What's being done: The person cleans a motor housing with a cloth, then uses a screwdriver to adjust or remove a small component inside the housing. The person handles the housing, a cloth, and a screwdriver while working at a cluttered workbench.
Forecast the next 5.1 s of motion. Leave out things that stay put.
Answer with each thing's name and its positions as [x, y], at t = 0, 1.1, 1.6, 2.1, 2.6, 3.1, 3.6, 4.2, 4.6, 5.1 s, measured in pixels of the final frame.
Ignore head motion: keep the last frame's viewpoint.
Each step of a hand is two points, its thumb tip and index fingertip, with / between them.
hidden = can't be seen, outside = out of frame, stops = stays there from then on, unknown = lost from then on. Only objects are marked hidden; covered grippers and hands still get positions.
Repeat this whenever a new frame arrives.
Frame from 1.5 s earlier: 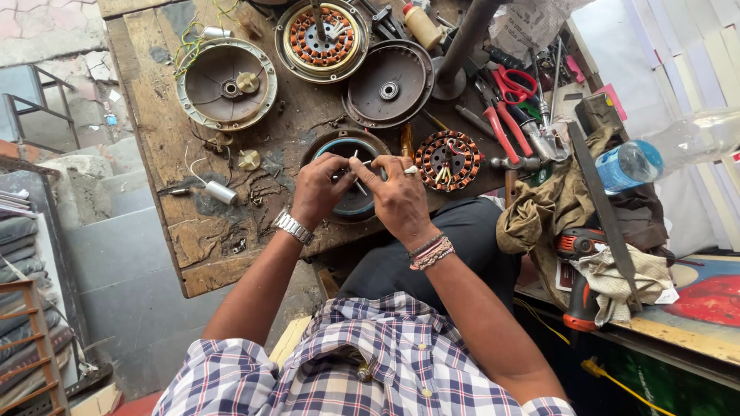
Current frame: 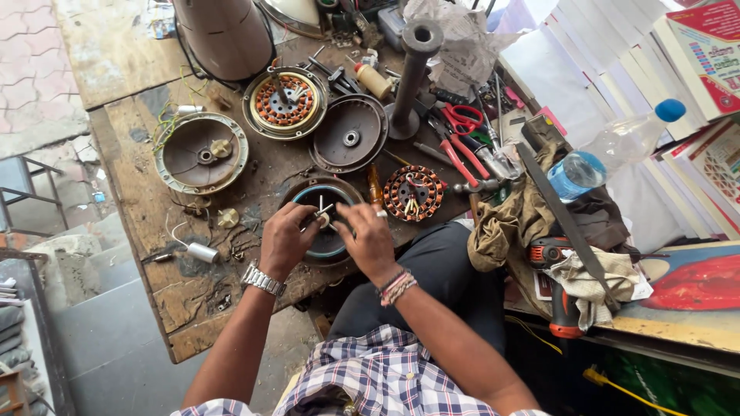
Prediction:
left hand: [321, 220]/[314, 209] [316, 205]/[324, 213] [314, 201]/[323, 213] [315, 207]/[324, 219] stops
right hand: [334, 225]/[339, 206] [339, 225]/[337, 219] [341, 227]/[337, 218] [337, 229]/[335, 222] [334, 229]/[334, 223] [321, 246]/[333, 235] [324, 250]/[332, 224] [321, 245]/[335, 237] [320, 242]/[332, 230] [318, 247]/[328, 231]

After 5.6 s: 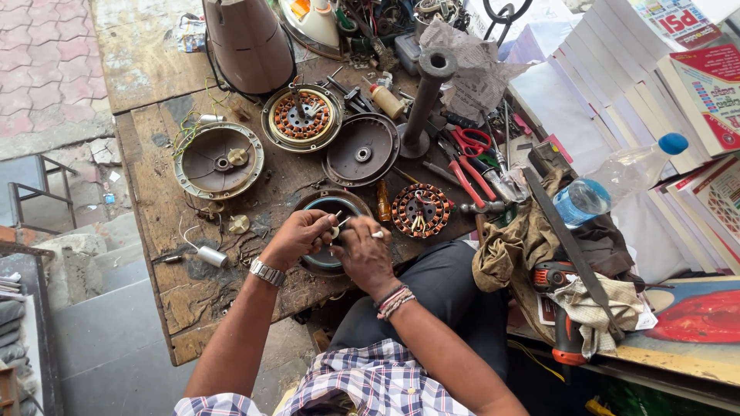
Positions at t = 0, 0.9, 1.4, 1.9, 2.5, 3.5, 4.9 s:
left hand: [332, 217]/[335, 228] [331, 217]/[336, 227] [340, 222]/[324, 223] [326, 217]/[324, 210] [329, 245]/[337, 230] [332, 242]/[331, 232] [322, 230]/[320, 221]
right hand: [328, 249]/[344, 236] [324, 254]/[332, 214] [321, 280]/[335, 234] [324, 283]/[329, 238] [347, 287]/[333, 249] [328, 287]/[332, 250] [324, 282]/[324, 240]

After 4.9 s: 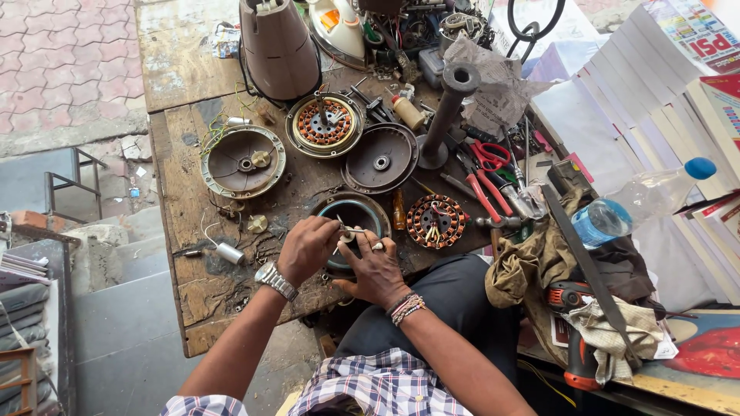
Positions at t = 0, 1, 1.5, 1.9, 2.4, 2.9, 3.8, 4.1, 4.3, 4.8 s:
round motor housing with blue ring: [349, 233] [350, 234] [349, 223] [353, 216] [353, 220] [349, 229] stops
metal bearing puller with T-handle: [348, 232] [347, 233] [349, 218] [355, 209] [355, 214] [349, 226] stops
khaki cloth rag: [524, 263] [524, 263] [524, 263] [524, 263] [524, 263] [524, 263] [573, 268] [648, 270] [480, 291] [309, 206]
left hand: [340, 232]/[338, 223] [343, 237]/[336, 222] [313, 229]/[317, 232] [319, 223]/[317, 224] [319, 228]/[316, 229] [325, 250]/[310, 241] [321, 272]/[304, 258] [371, 286]/[364, 248] [393, 347]/[386, 248] [320, 228]/[319, 203]
right hand: [336, 284]/[340, 243] [358, 268]/[352, 258] [363, 260]/[358, 241] [366, 250]/[369, 230] [365, 254]/[370, 234] [362, 275]/[362, 254] [593, 289]/[603, 289] [658, 319]/[678, 312] [471, 348]/[487, 311] [346, 287]/[335, 240]

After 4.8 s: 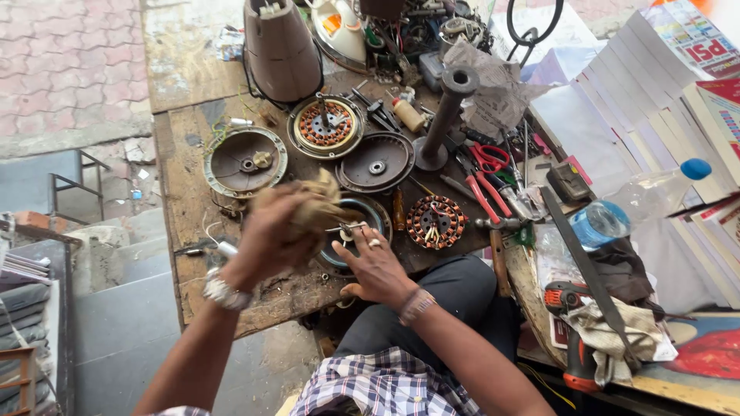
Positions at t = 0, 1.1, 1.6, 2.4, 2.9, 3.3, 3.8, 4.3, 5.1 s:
khaki cloth rag: [312, 208] [351, 220] [353, 225] [345, 222] [349, 216] [322, 202] [358, 219] [355, 222] [347, 232]
left hand: [323, 231]/[322, 206] [361, 241]/[353, 229] [361, 230]/[351, 227] [360, 229]/[352, 224] [363, 215]/[356, 214] [328, 206]/[323, 186] [344, 261]/[362, 253] [347, 266]/[368, 258] [338, 296]/[383, 253]
right hand: [348, 291]/[338, 243] [355, 293]/[344, 246] [343, 288]/[349, 245] [327, 280]/[340, 228] [330, 268]/[346, 232] [345, 286]/[342, 242] [383, 280]/[354, 257] [387, 280]/[355, 256] [368, 295]/[341, 254]

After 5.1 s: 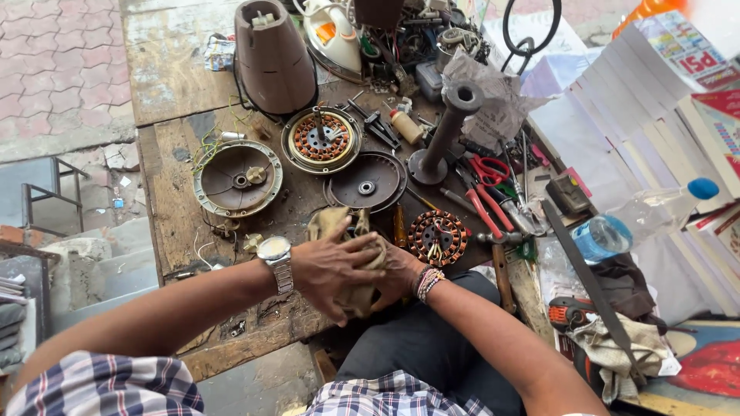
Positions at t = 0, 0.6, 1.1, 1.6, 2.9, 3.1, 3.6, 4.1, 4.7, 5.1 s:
round motor housing with blue ring: [353, 266] [351, 266] [349, 272] [352, 268] [349, 248] [348, 247] [349, 254] [346, 250] [339, 254] [351, 260]
khaki cloth rag: [349, 254] [349, 250] [343, 252] [349, 256] [351, 240] [352, 246] [366, 247] [373, 240] [358, 233] [363, 240]
left hand: [341, 321]/[387, 274] [358, 282]/[366, 268] [349, 287]/[364, 277] [360, 276]/[365, 264] [357, 245]/[353, 235] [358, 249]/[351, 240] [365, 261]/[357, 239] [372, 248]/[354, 232] [360, 245]/[342, 236] [350, 272]/[376, 240]
right hand: [371, 315]/[341, 273] [375, 317]/[352, 271] [382, 315]/[358, 272] [383, 311]/[355, 268] [325, 297]/[345, 260] [328, 301]/[344, 249] [346, 311]/[348, 262] [338, 307]/[344, 253] [328, 307]/[335, 266] [372, 299]/[344, 256]

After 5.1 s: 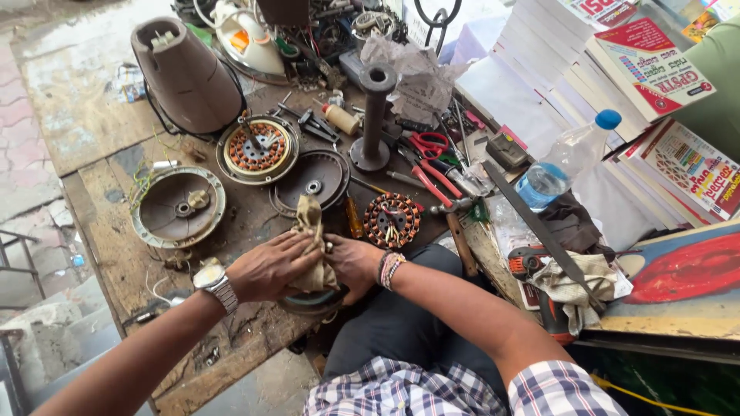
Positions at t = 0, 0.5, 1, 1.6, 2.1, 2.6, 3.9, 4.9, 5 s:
khaki cloth rag: [311, 250] [308, 252] [303, 267] [300, 266] [309, 273] [308, 261] [303, 254] stops
left hand: [306, 284]/[323, 247] [301, 298]/[323, 273] [310, 284]/[314, 269] [302, 301]/[318, 268] [306, 277]/[314, 257] [309, 282]/[299, 254] [307, 285]/[316, 262] [309, 291]/[322, 257] [313, 279]/[322, 255]
right hand: [340, 303]/[301, 268] [347, 305]/[305, 279] [350, 314]/[321, 267] [333, 321]/[301, 286] [319, 322]/[292, 281] [297, 316]/[291, 267] [336, 307]/[301, 267] [334, 301]/[305, 263] [332, 304]/[307, 264]

